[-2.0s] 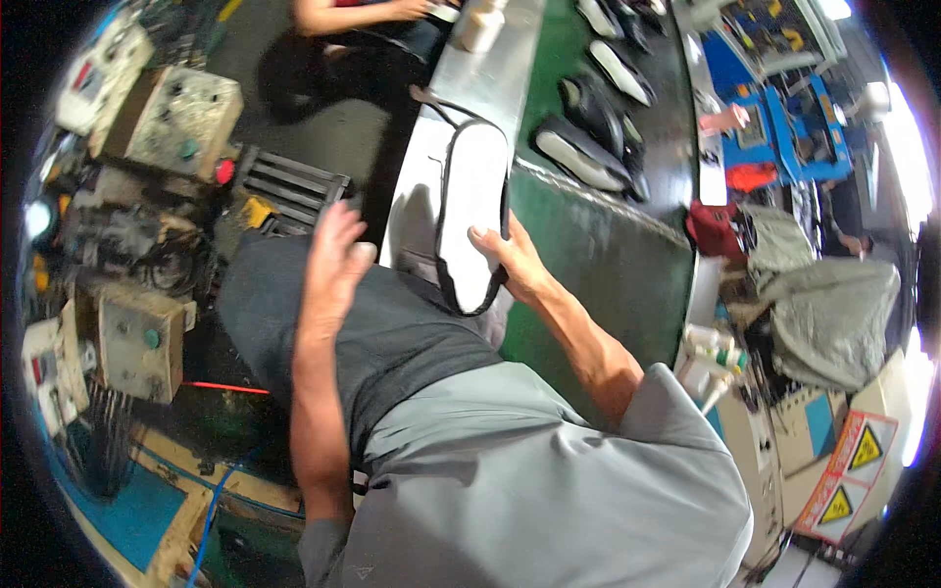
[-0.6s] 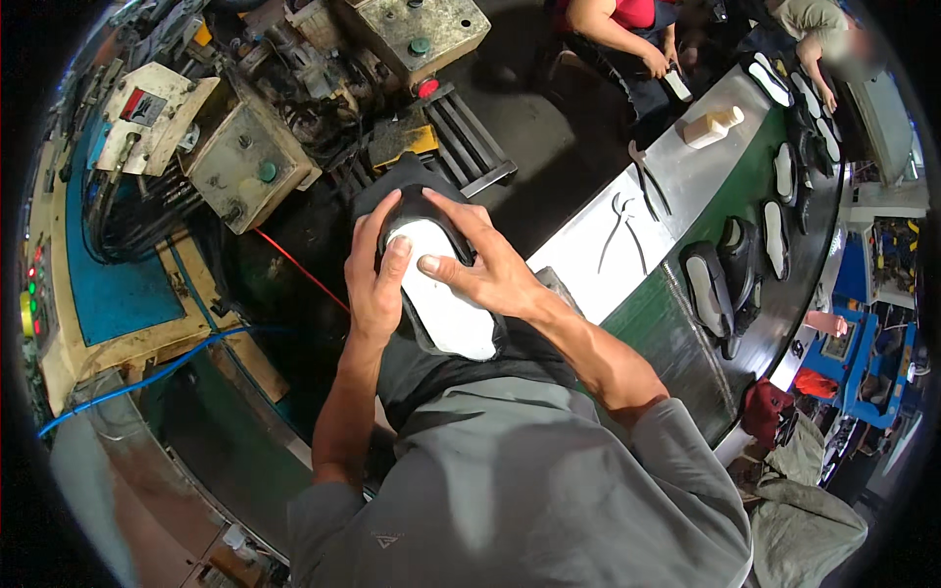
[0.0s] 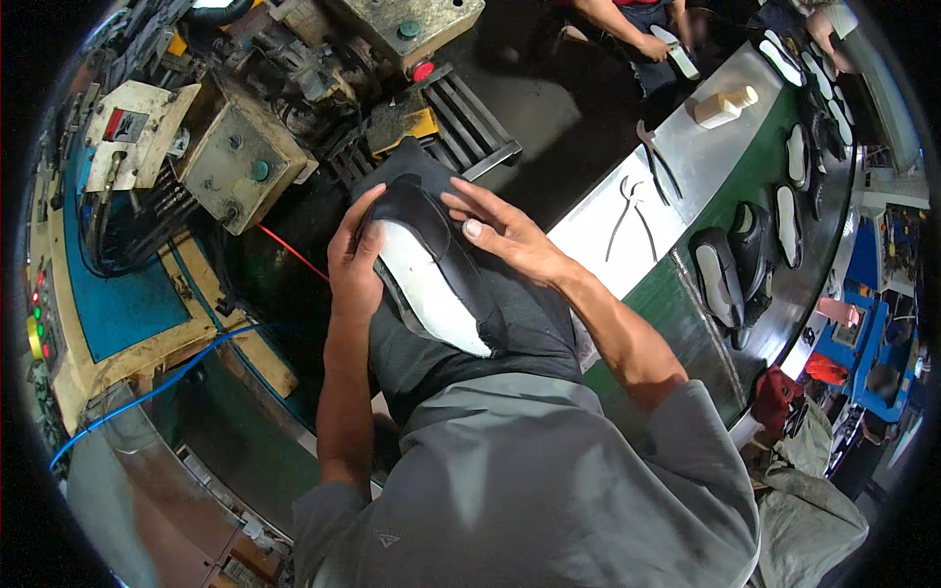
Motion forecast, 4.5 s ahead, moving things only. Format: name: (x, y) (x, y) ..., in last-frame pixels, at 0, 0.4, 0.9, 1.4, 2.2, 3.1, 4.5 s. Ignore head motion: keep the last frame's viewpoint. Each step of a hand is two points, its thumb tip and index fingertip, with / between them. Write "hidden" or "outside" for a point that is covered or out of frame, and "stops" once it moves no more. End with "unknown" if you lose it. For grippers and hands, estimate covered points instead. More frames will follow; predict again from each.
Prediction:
black shoe with white insole: (215, 6) (215, 6) (215, 6) (215, 6) (215, 6) (176, 157) (305, 270)
black shoe with white insole: (431, 273) (444, 267) (461, 267) (460, 270) (441, 229) (184, 2) (183, 13)
left hand: (376, 219)/(379, 187) (388, 214)/(395, 185) (399, 211)/(415, 189) (430, 208)/(429, 196) (428, 257)/(435, 231) (205, 225)/(267, 175) (314, 286)/(348, 268)
right hand: (462, 226)/(450, 178) (421, 246)/(415, 173) (445, 214)/(437, 173) (444, 220)/(452, 179) (492, 312)/(463, 255) (287, 78)/(249, 41) (261, 77)/(228, 46)

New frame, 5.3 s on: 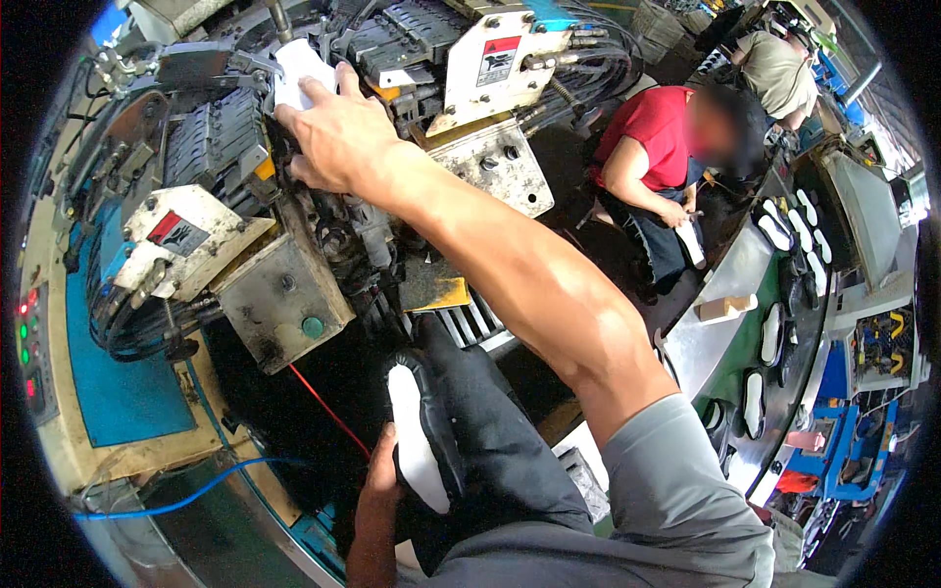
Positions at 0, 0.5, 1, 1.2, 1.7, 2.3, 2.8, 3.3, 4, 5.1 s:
black shoe with white insole: (422, 435) (419, 457) (371, 535) (275, 550) hidden hidden hidden (237, 539) (237, 539) hidden
black shoe with white insole: (306, 81) hidden hidden hidden hidden hidden (367, 214) stops
black shoe with white insole: (680, 467) (680, 467) (680, 467) (680, 467) (680, 467) (662, 470) (671, 456) (519, 484) (517, 495) (520, 478)
left hand: (392, 425)/(415, 415) (380, 430)/(396, 401) (352, 513)/(362, 485) (273, 526)/(261, 517) (308, 414)/(314, 398) (472, 415)/(472, 400) (604, 457)/(599, 418) (498, 455)/(481, 401) (489, 458)/(468, 422) (477, 434)/(476, 406)
right hand: (300, 164)/(288, 109) (459, 441)/(443, 413) (458, 485)/(444, 469) (488, 472)/(478, 459) (599, 439)/(599, 425) (649, 494)/(681, 474) (656, 466)/(663, 451) (540, 483)/(534, 440) (491, 475)/(501, 415) (507, 449)/(498, 393)

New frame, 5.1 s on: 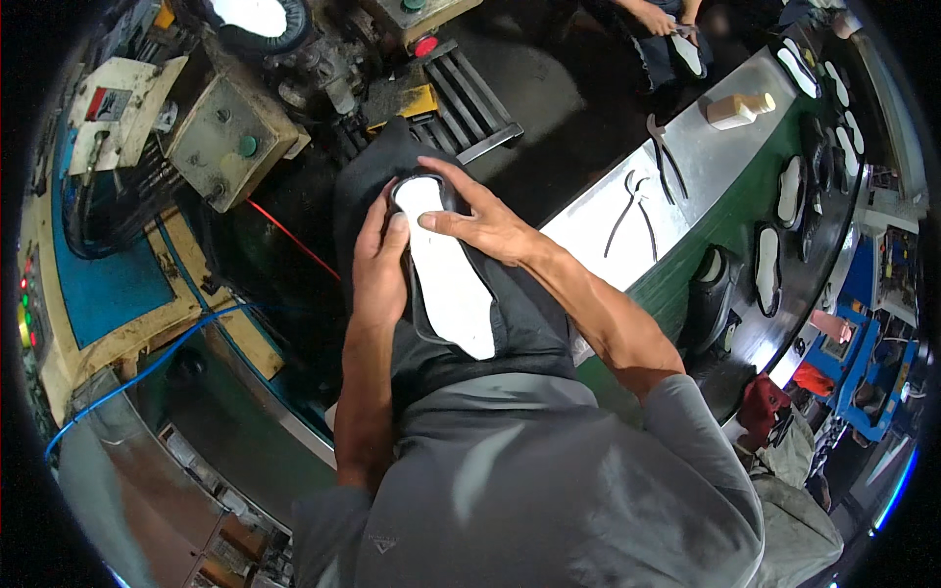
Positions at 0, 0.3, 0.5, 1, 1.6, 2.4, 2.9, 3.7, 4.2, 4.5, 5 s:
black shoe with white insole: (253, 16) (253, 16) (253, 16) (253, 16) (253, 16) (201, 198) (282, 261) (323, 206) (298, 191) (268, 190) (289, 255)
black shoe with white insole: (447, 265) (448, 267) (448, 257) (457, 264) (461, 198) outside outside hidden hidden hidden hidden
left hand: (396, 211)/(401, 183) (416, 202)/(410, 175) (432, 214)/(415, 182) (450, 313)/(428, 256) (293, 171)/(300, 156) (154, 242)/(233, 180) (246, 273)/(312, 234) (302, 214)/(357, 201) (290, 200)/(348, 186) (267, 198)/(300, 174) (330, 275)/(312, 226)
right hand: (425, 222)/(423, 163) (422, 222)/(434, 165) (445, 259)/(468, 192) (497, 298)/(492, 239) (498, 298)/(476, 242) (264, 41)/(238, 6) (254, 60)/(227, 26) (207, 2)/outside (199, 1)/outside (327, 195)/(346, 132) (354, 294)/(370, 200)

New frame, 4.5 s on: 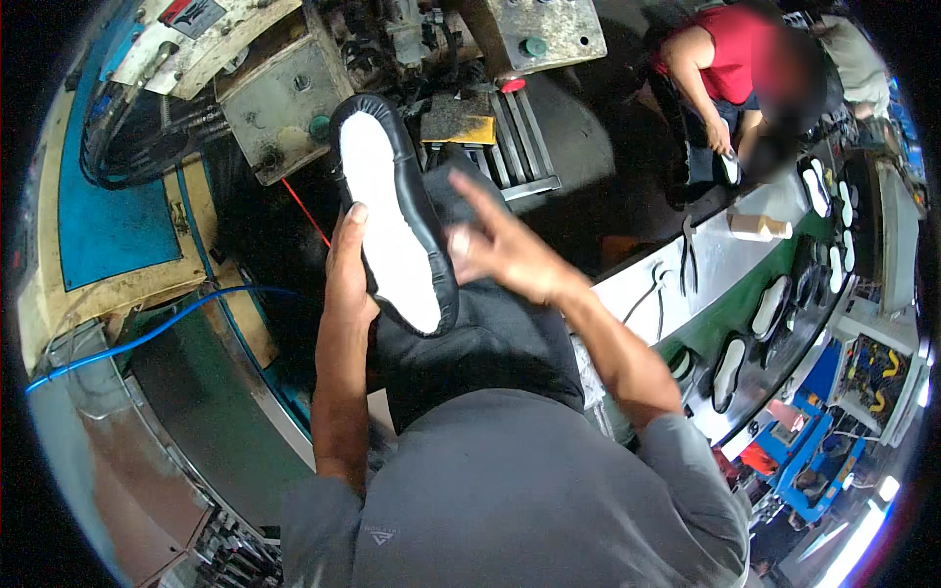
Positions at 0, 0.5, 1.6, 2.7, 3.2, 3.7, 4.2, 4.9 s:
black shoe with white insole: (391, 215) (442, 299) hidden hidden (180, 405) hidden hidden hidden
black shoe with white insole: (678, 370) (678, 370) (678, 370) (586, 301) (498, 318) (510, 335) (509, 318) (593, 226)
left hand: (357, 206)/(389, 189) (421, 313)/(397, 250) (345, 253)/(349, 231) (576, 201)/(606, 219) (457, 269)/(459, 226) (475, 260)/(479, 234) (467, 230)/(470, 215) outside
right hand: (442, 235)/(456, 168) (439, 336)/(465, 244) (638, 343)/(645, 333) (593, 370)/(618, 323) (513, 359)/(524, 304) (504, 332)/(523, 267) (488, 337)/(507, 274) (570, 318)/(581, 274)

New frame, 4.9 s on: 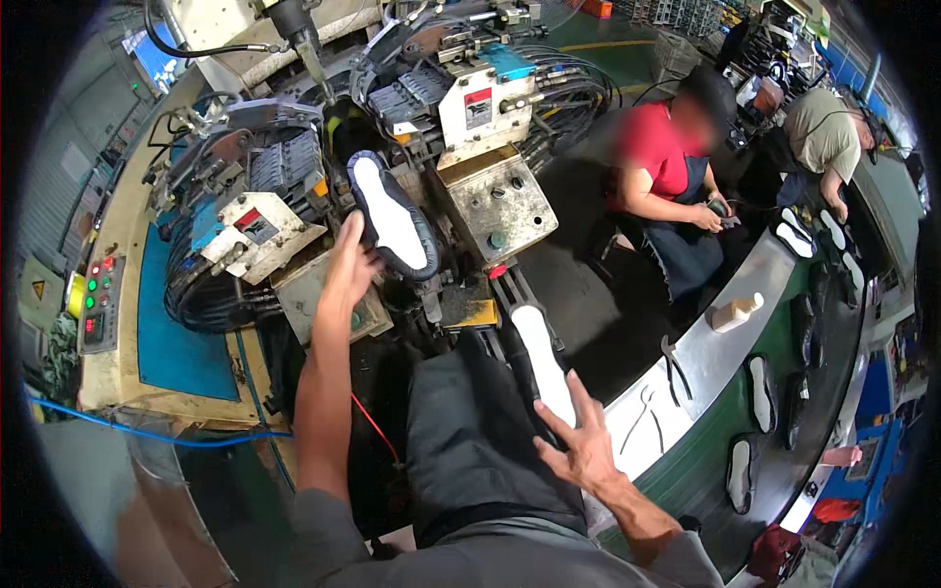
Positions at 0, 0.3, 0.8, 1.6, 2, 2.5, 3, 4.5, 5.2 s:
black shoe with white insole: (393, 215) (324, 222) (315, 408) (382, 384) (393, 380) (400, 386) (454, 445) (238, 491) hidden
black shoe with white insole: (540, 370) (409, 229) (344, 202) (328, 147) (318, 142) hidden hidden hidden hidden
left hand: (346, 223)/(356, 224) (332, 241)/(345, 233) (299, 438)/(351, 407) (369, 406)/(404, 395) (375, 400)/(406, 393) (389, 383)/(402, 361) (431, 452)/(424, 425) (253, 491)/(227, 485) (455, 382)/(459, 367)
right hand: (535, 443)/(529, 407) (441, 320)/(412, 272) (373, 265)/(353, 225) (337, 188)/(324, 154) (319, 173)/(314, 150) (423, 334)/(427, 321) (460, 366)/(461, 344) (479, 450)/(472, 440) (641, 586)/(663, 583)

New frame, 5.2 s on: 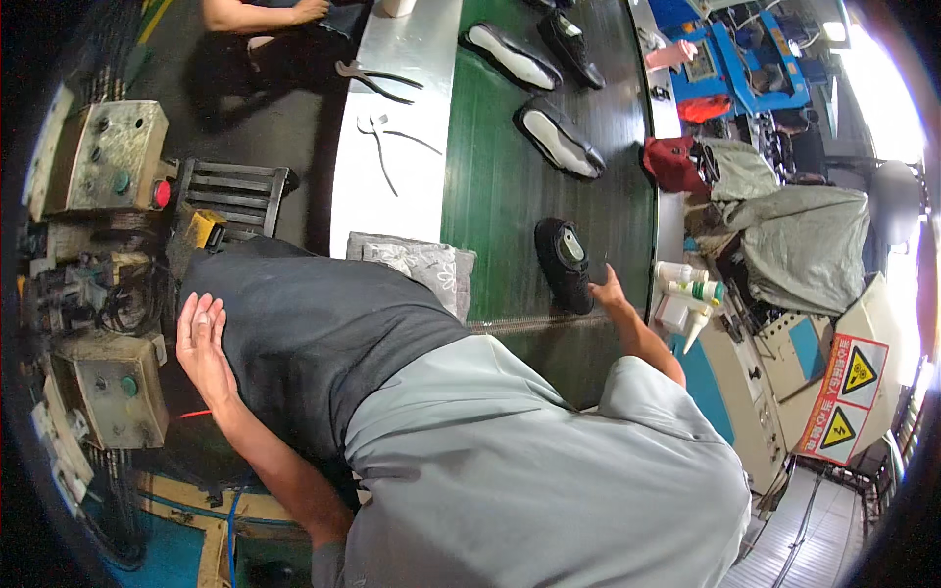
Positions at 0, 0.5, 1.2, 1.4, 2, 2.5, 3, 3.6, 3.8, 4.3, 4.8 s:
black shoe with white insole: (565, 265) (561, 259) (285, 193) (252, 264) (280, 344) (282, 344) (285, 337) (303, 311) (307, 310) (303, 304) (285, 297)
left hand: (198, 312)/(195, 294) (249, 285)/(247, 265) (282, 240)/(275, 208) (261, 322)/(238, 284) (202, 354)/(188, 318) (209, 339)/(192, 323) (215, 348)/(195, 321) (227, 324)/(219, 301) (233, 308)/(223, 293) (266, 327)/(249, 315) (300, 345)/(271, 316)
right hand: (587, 283)/(604, 264) (553, 268)/(572, 256) (302, 235)/(312, 166) (259, 271)/(256, 242) (263, 345)/(240, 290) (234, 357)/(197, 305) (236, 351)/(192, 293) (240, 298)/(217, 275) (242, 299)/(220, 273) (292, 319)/(274, 261) (358, 350)/(285, 340)

